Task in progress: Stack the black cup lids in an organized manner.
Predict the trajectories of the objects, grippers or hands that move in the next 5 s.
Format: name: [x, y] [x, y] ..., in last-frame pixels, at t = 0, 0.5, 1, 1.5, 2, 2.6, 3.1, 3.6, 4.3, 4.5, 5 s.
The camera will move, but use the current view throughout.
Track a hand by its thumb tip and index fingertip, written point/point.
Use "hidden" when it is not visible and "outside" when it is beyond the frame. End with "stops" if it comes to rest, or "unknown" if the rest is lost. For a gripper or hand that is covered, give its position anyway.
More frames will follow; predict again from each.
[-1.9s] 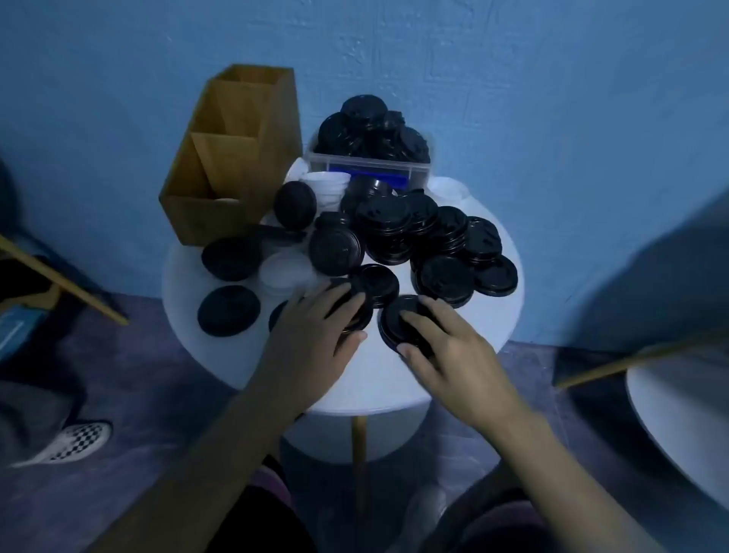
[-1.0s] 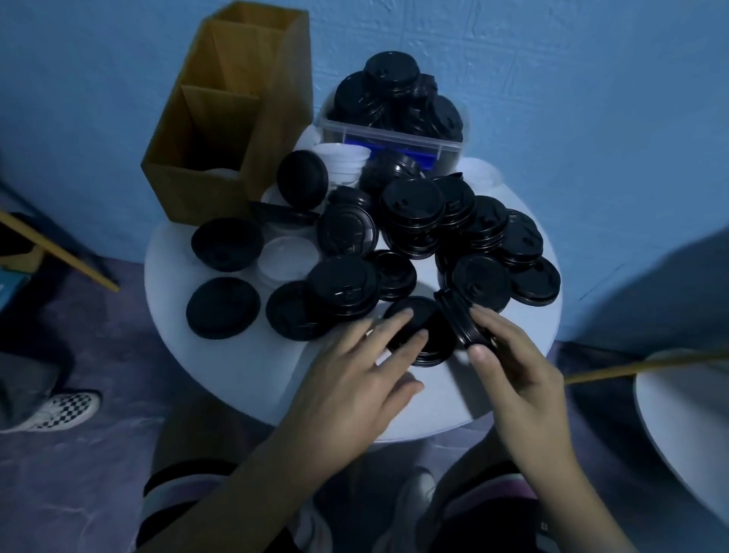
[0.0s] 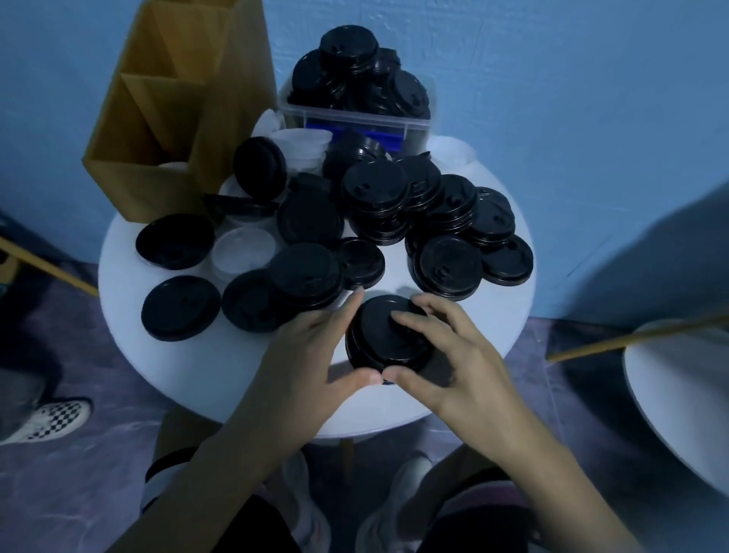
short stack of black cup lids: [448, 267] [448, 267] [448, 267] [448, 267] [429, 271] [429, 298] [391, 320] [382, 328] stops
left hand: [380, 374]/[361, 284] [374, 363]/[367, 304] [380, 367]/[364, 302] [404, 369]/[385, 295] [391, 366]/[371, 295] [388, 366]/[372, 288] [390, 371]/[368, 287] [366, 369]/[348, 288] [380, 370]/[352, 292] [374, 355]/[357, 293] [370, 357]/[356, 292]
right hand: [387, 370]/[392, 311] [386, 379]/[381, 322] [390, 362]/[388, 314] [466, 285]/[467, 269] [423, 285]/[450, 250] [438, 317]/[447, 278] [398, 347]/[402, 295] [390, 355]/[392, 297] [387, 353]/[388, 295] [385, 359]/[390, 293] [380, 367]/[387, 297]

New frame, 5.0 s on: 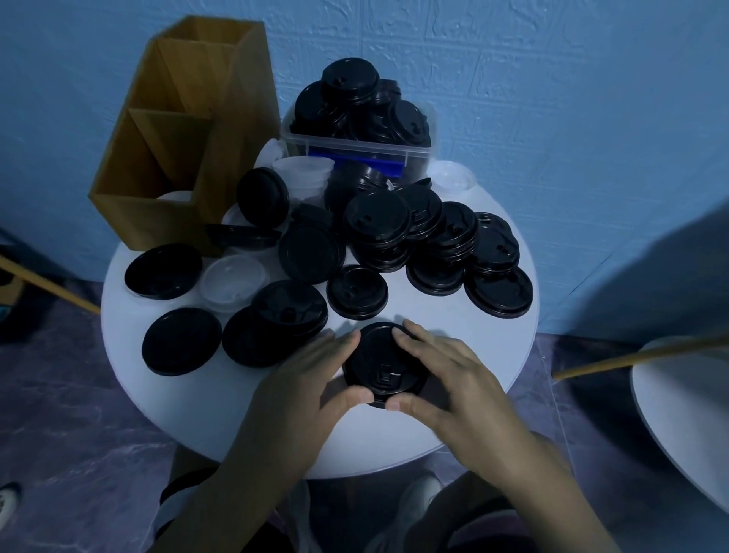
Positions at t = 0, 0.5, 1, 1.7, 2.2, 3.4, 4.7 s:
main stack of black cup lids: [384, 364] [385, 374] [385, 368] [398, 366] [395, 370] [400, 369] [404, 363]
short stack of black cup lids: [385, 358] [398, 346] [428, 335] [399, 360] [396, 364] hidden hidden
few nested black cup lids: [500, 292] [500, 292] [500, 292] [500, 292] [500, 292] [486, 325] [406, 357]
left hand: [374, 394]/[360, 325] [383, 401]/[363, 316] [384, 406]/[368, 332] [394, 403]/[379, 325] [393, 397]/[370, 324] [391, 397]/[386, 330] [392, 392]/[382, 325]
right hand: [385, 404]/[390, 329] [403, 371]/[411, 320] [429, 360]/[436, 312] [403, 400]/[405, 336] [402, 403]/[403, 344] [476, 356]/[492, 335] [405, 395]/[402, 338]

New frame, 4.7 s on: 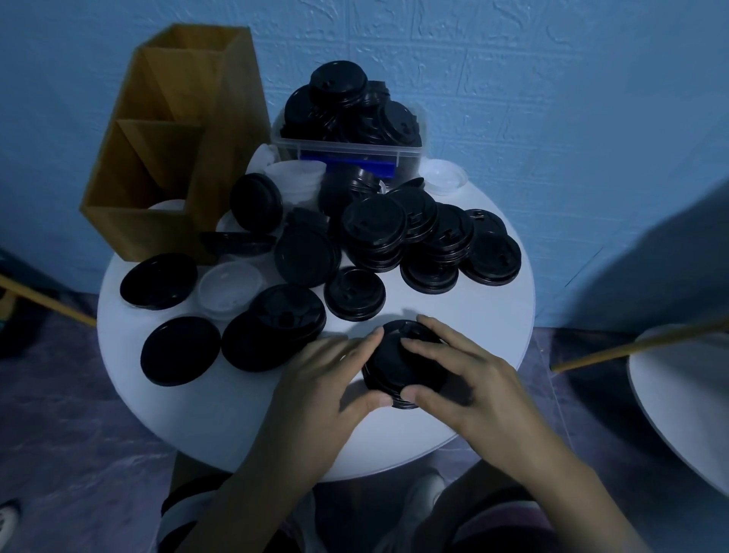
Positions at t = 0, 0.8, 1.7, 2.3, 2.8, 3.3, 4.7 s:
short stack of black cup lids: [492, 258] [492, 258] [492, 258] [483, 292] [471, 318] [443, 341] [404, 360]
left hand: [392, 393]/[379, 326] [397, 377]/[384, 322] [409, 395]/[385, 315] [409, 388]/[382, 310] [409, 415]/[382, 319] [405, 410]/[384, 330] [391, 388]/[380, 324]
right hand: [405, 395]/[400, 338] [418, 381]/[420, 314] [487, 290]/[480, 286] [480, 278]/[487, 251] [466, 339]/[485, 278] [441, 374]/[452, 313] [408, 401]/[408, 332]

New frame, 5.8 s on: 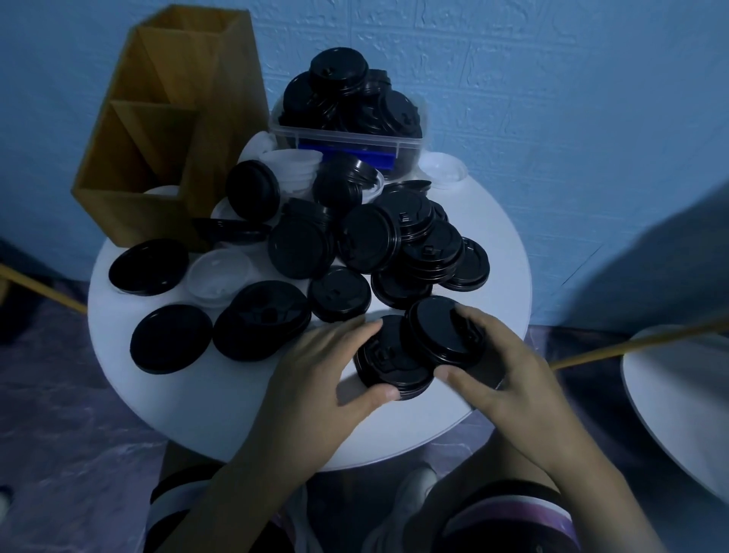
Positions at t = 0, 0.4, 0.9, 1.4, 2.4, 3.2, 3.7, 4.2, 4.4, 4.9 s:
main stack of black cup lids: [392, 359] [375, 353] [385, 374] [385, 370] [394, 355] [393, 354] [395, 351] [396, 350] [394, 354] [389, 363]
short stack of black cup lids: [444, 332] [452, 330] [456, 328] [456, 328] [396, 348] [394, 345] hidden hidden hidden hidden
few nested black cup lids: [466, 265] [466, 265] [466, 265] [466, 265] [466, 265] [466, 265] [466, 265] [470, 289] [468, 310] [425, 346]
left hand: [395, 390]/[383, 320] [378, 383]/[366, 327] [390, 422]/[381, 333] [382, 426]/[366, 314] [379, 393]/[376, 318] [388, 382]/[370, 311] [395, 386]/[373, 311] [393, 387]/[372, 308] [391, 389]/[372, 312] [395, 407]/[379, 327]
right hand: [439, 376]/[447, 312] [443, 370]/[460, 309] [384, 414]/[380, 333] [384, 400]/[384, 339] [391, 395]/[385, 332] [394, 380]/[401, 307] [425, 341]/[423, 313] [456, 312]/[481, 283] [457, 334]/[481, 301] [418, 385]/[434, 312]

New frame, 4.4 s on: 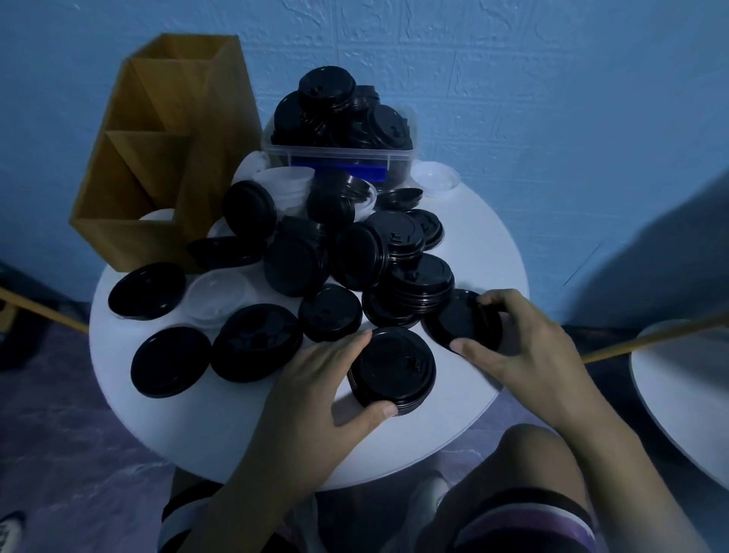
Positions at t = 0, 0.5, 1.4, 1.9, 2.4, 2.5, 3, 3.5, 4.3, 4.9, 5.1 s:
few nested black cup lids: [464, 322] [420, 362] [394, 367] [390, 366] [391, 368] [390, 366] hidden hidden hidden hidden hidden
thick stack of black cup lids: [421, 283] [421, 283] [421, 283] [421, 283] [421, 283] [421, 283] [421, 283] [428, 287] [391, 373] [461, 352] [466, 359]
left hand: [389, 406]/[368, 328] [395, 424]/[375, 343] [386, 396]/[372, 325] [381, 390]/[367, 329] [381, 393]/[369, 328] [382, 391]/[368, 326] [389, 391]/[371, 316] [386, 398]/[364, 320] [381, 412]/[358, 321] [380, 407]/[367, 330] [397, 423]/[372, 332]
right hand: [455, 346]/[477, 311] [415, 402]/[429, 325] [397, 411]/[404, 324] [390, 406]/[400, 321] [390, 411]/[398, 325] [391, 409]/[398, 323] [434, 294]/[452, 256] [443, 298]/[444, 264] [382, 414]/[402, 308] [453, 372]/[463, 307] [460, 379]/[466, 315]

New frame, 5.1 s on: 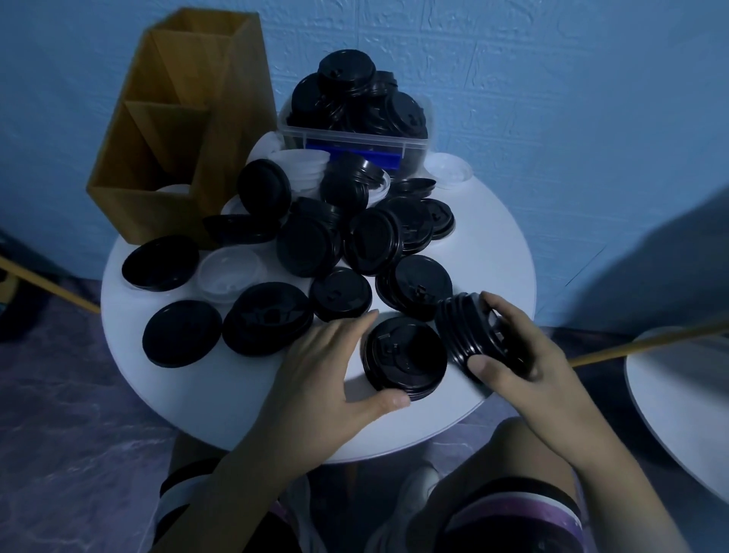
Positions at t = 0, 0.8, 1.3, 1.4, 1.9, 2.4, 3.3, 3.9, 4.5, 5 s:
main stack of black cup lids: [403, 358] [393, 360] [405, 369] [402, 368] [400, 362] [402, 362] [395, 362] [389, 364] [390, 359] [395, 356]
thick stack of black cup lids: [482, 335] [453, 350] [411, 362] [407, 362] [403, 357] hidden hidden hidden hidden hidden
black cup lid: hidden hidden hidden hidden hidden [476, 324] [476, 335] [480, 331] [480, 331] [477, 339]
left hand: [404, 401]/[383, 313] [370, 365]/[374, 309] [388, 402]/[379, 314] [384, 402]/[382, 314] [398, 409]/[388, 314] [396, 410]/[382, 328] [399, 420]/[377, 333] [378, 412]/[364, 325] [395, 399]/[380, 335] [402, 382]/[383, 307]
right hand: [467, 363]/[475, 301] [454, 383]/[439, 314] [412, 415]/[400, 308] [410, 416]/[394, 311] [404, 410]/[405, 308] [465, 346]/[473, 321] [460, 343]/[497, 303] [391, 403]/[394, 312] [389, 399]/[391, 304] [472, 373]/[460, 317]

